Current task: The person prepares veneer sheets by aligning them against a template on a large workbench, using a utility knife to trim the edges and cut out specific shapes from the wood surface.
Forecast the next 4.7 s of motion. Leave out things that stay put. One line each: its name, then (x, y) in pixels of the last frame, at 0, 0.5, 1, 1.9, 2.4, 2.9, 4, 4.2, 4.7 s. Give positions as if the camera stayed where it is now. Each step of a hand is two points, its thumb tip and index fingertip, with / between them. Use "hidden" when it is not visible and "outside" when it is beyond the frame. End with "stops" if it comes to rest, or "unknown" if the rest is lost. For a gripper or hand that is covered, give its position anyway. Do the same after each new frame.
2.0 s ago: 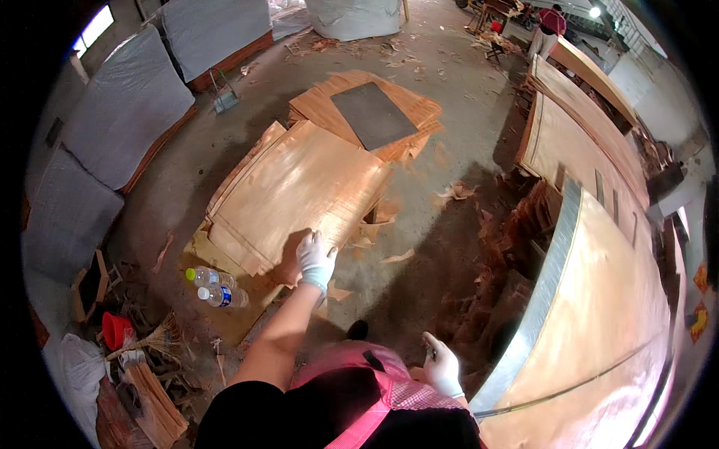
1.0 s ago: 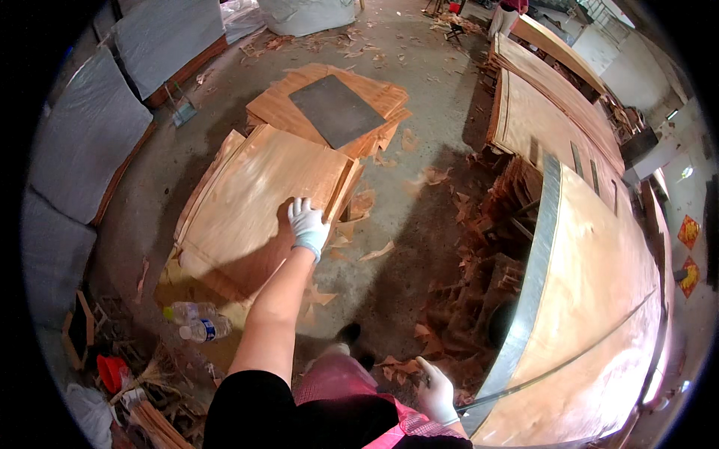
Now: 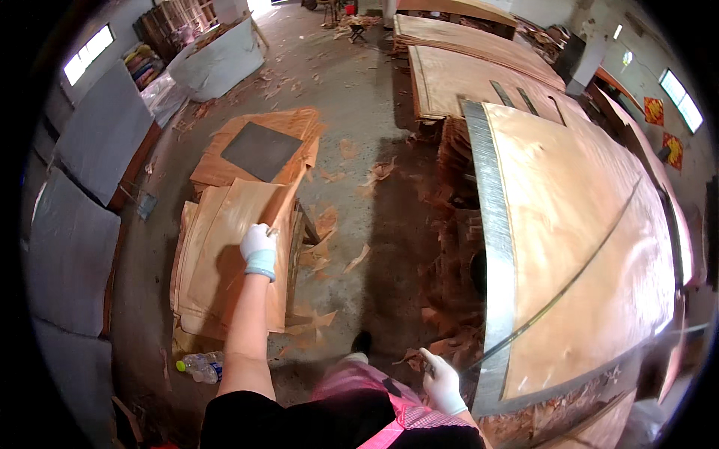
small rectangular veneer sheet: (281, 204) (452, 196) (580, 272) (615, 305) (631, 319) stops
utility knife: (429, 368) (475, 424) (506, 448) (595, 404) (654, 339) (654, 351) (619, 360) (614, 352) (595, 381)
short piece of white tape: hidden hidden hidden hidden hidden hidden (618, 355) (611, 341) (600, 340)
left hand: (276, 231)/(270, 234) (447, 237)/(465, 224) (573, 309)/(577, 306) (612, 333)/(618, 323) (623, 355)/(629, 342) (655, 344)/(657, 337) (618, 361)/(615, 363) (611, 346)/(609, 344) (596, 348)/(598, 342)
right hand: (429, 370)/(424, 350) (476, 425)/(483, 409) (507, 448)/(509, 437) (594, 403)/(596, 395) (651, 340)/(651, 334) (654, 346)/(652, 346) (620, 357)/(617, 353) (615, 352)/(616, 346) (597, 383)/(595, 382)

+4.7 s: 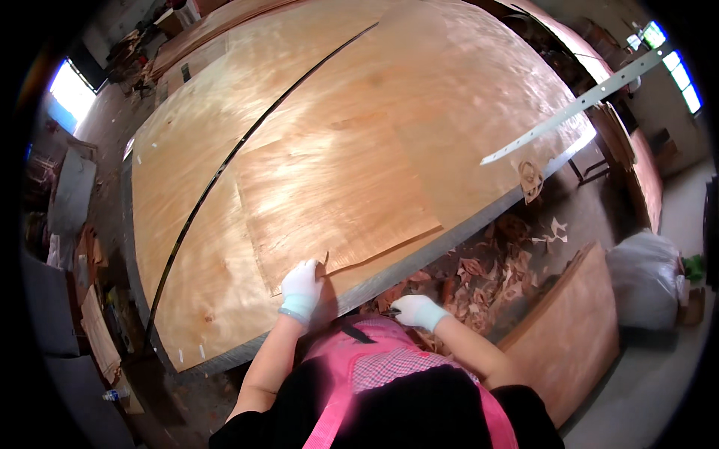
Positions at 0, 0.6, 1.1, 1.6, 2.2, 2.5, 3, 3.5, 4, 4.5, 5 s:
small rectangular veneer sheet: (331, 208) (343, 204) (341, 185) (327, 197) (327, 197) (327, 197) (327, 197) (327, 197) (332, 190) (438, 129) (487, 115)
utility knife: (392, 312) (448, 279) (512, 197) (533, 215) hidden hidden hidden (486, 240) (495, 249) (529, 226) (557, 173)
short piece of white tape: (325, 262) (362, 249) (404, 234) (451, 234) (415, 242) (383, 258) (412, 236) (366, 257) hidden hidden hidden
left hand: (321, 277)/(316, 267) (379, 258)/(366, 237) (408, 241)/(404, 235) (456, 243)/(455, 237) (424, 246)/(424, 241) (392, 262)/(393, 257) (409, 240)/(413, 230) (374, 261)/(372, 259) (360, 240)/(361, 234) (469, 164)/(470, 157) (506, 160)/(505, 153)
right hand: (397, 316)/(397, 313) (445, 278)/(443, 272) (510, 203)/(509, 194) (529, 218)/(528, 215) (536, 212)/(531, 214) (534, 198)/(532, 198) (504, 239)/(499, 239) (481, 250)/(473, 249) (493, 251)/(485, 249) (527, 226)/(520, 224) (555, 173)/(548, 173)

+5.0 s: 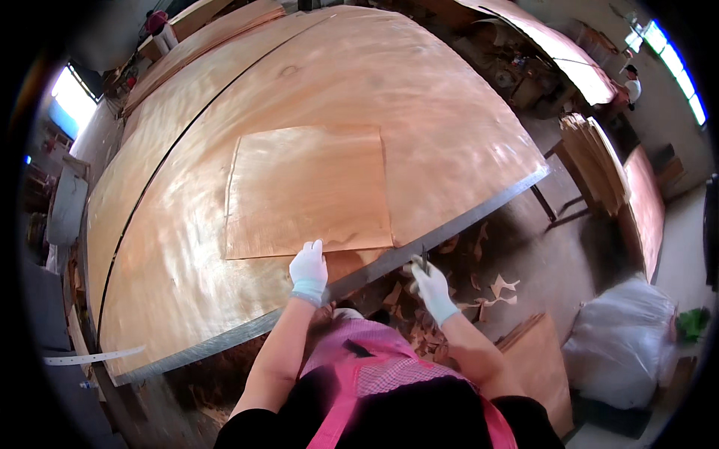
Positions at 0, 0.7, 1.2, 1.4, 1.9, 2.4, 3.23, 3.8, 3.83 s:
small rectangular veneer sheet: (309, 189) (299, 210) (303, 215) (305, 218) stops
utility knife: (425, 262) (406, 218) (398, 227) (402, 224) (400, 228) (422, 220) (421, 244) hidden hidden
short piece of white tape: hidden (340, 256) (322, 246) (335, 258) (330, 259) (335, 258) (333, 260) hidden hidden
left hand: (322, 253)/(321, 243) (342, 271)/(334, 261) (342, 257)/(326, 255) (355, 269)/(338, 266) (352, 268)/(334, 266) (355, 269)/(338, 265) (355, 268)/(336, 265) (376, 264)/(339, 264) (377, 264)/(339, 263)
right hand: (415, 264)/(412, 260) (395, 233)/(401, 236) (394, 234)/(400, 237) (399, 230)/(407, 231) (400, 234)/(407, 232) (416, 230)/(423, 230) (428, 253)/(418, 248) (385, 245)/(364, 257) (384, 246)/(364, 258)

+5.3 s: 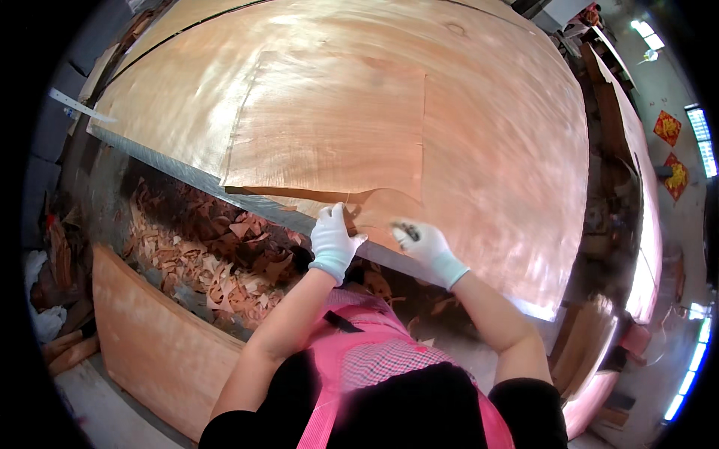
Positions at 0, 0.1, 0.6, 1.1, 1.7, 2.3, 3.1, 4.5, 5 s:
small rectangular veneer sheet: (328, 126) (328, 127) (331, 125) (331, 125) (331, 125) (331, 125) (331, 125) (144, 145) (120, 114)
utility knife: (409, 231) (383, 258) (389, 255) (395, 252) (390, 256) (407, 243) (419, 274) (227, 165) (169, 115)
short piece of white tape: hidden hidden (366, 229) (361, 231) (317, 209) (385, 251) (386, 245) (98, 198) (77, 129)
left hand: (361, 236)/(341, 204) (361, 236)/(340, 205) (367, 231)/(362, 242) (359, 235)/(357, 246) (317, 219)/(313, 221) (379, 257)/(377, 264) (376, 259)/(367, 265) (96, 209)/(95, 203) (70, 157)/(69, 153)
right hand: (401, 235)/(397, 220) (391, 253)/(376, 235) (387, 252)/(374, 238) (381, 249)/(366, 229) (380, 251)/(363, 229) (394, 247)/(399, 248) (404, 274)/(386, 247) (213, 160)/(218, 159) (155, 123)/(162, 121)

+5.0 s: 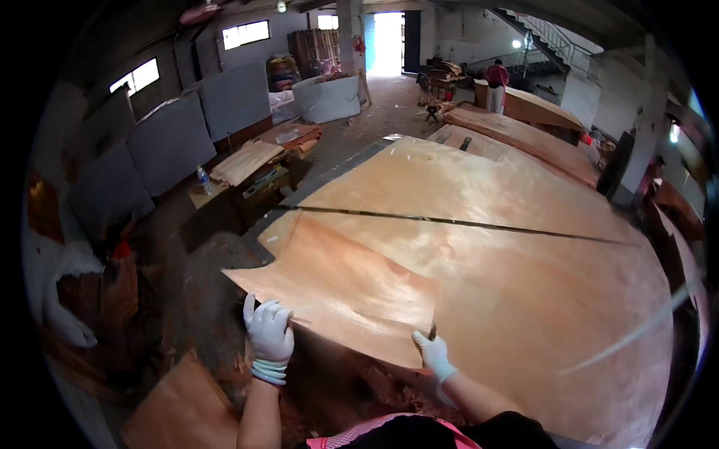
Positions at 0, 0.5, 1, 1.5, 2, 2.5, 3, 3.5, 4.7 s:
small rectangular veneer sheet: (346, 292) (317, 256) (328, 214) (331, 238) (324, 224) (326, 229) stops
utility knife: (431, 336) (385, 300) (367, 264) (359, 295) (337, 272) (337, 285) (343, 284) (315, 268) (333, 291)
short piece of white tape: (341, 309) (300, 190) (264, 220) (267, 224) (268, 226) (293, 238) (316, 256) stops
left hand: (281, 321)/(284, 316) (284, 192)/(286, 190) (256, 222)/(258, 218) (281, 254)/(283, 248) (264, 231)/(268, 235) (286, 241)/(288, 240) (313, 272)/(314, 259) (311, 266)/(315, 255) (318, 272)/(313, 255)
right hand: (409, 336)/(411, 333) (382, 285)/(379, 290) (356, 254)/(358, 259) (360, 285)/(354, 290) (334, 259)/(334, 267) (330, 279)/(331, 289) (330, 282)/(342, 283) (310, 279)/(322, 268) (329, 306)/(339, 288)

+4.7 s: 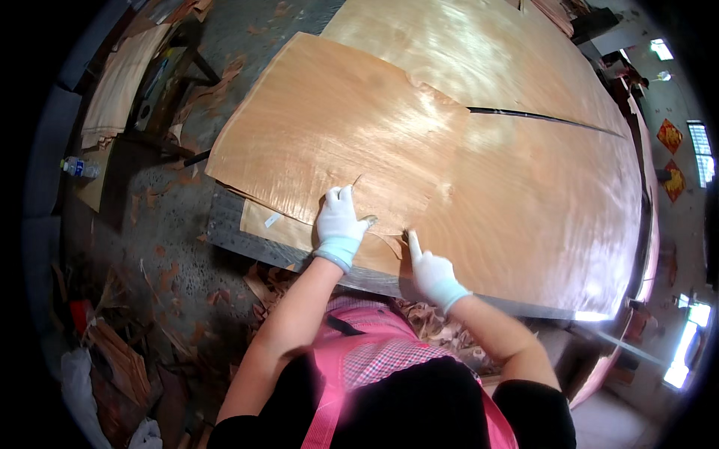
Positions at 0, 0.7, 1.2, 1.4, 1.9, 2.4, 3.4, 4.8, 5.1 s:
small rectangular veneer sheet: (337, 135) (337, 135) (341, 139) (341, 125) (378, 80) stops
utility knife: (408, 239) (392, 248) (390, 246) (393, 242) (397, 244) (398, 241) (392, 290) (449, 280) (451, 303)
short piece of white tape: (355, 182) (355, 181) (321, 209) (333, 208) (362, 204) (359, 211) (390, 230) (391, 224) (391, 224)
left hand: (374, 219)/(348, 188) (372, 213)/(348, 184) (314, 222)/(312, 208) (317, 174)/(319, 166) (354, 212)/(355, 211) (370, 210)/(358, 231) (388, 232)/(388, 238) (358, 261)/(361, 246) (359, 259)/(360, 247)
right hand: (417, 265)/(414, 232) (393, 247)/(387, 224) (392, 245)/(387, 228) (393, 245)/(387, 229) (380, 240)/(377, 229) (381, 240)/(372, 214) (397, 292)/(385, 274) (442, 284)/(445, 271) (456, 295)/(453, 291)

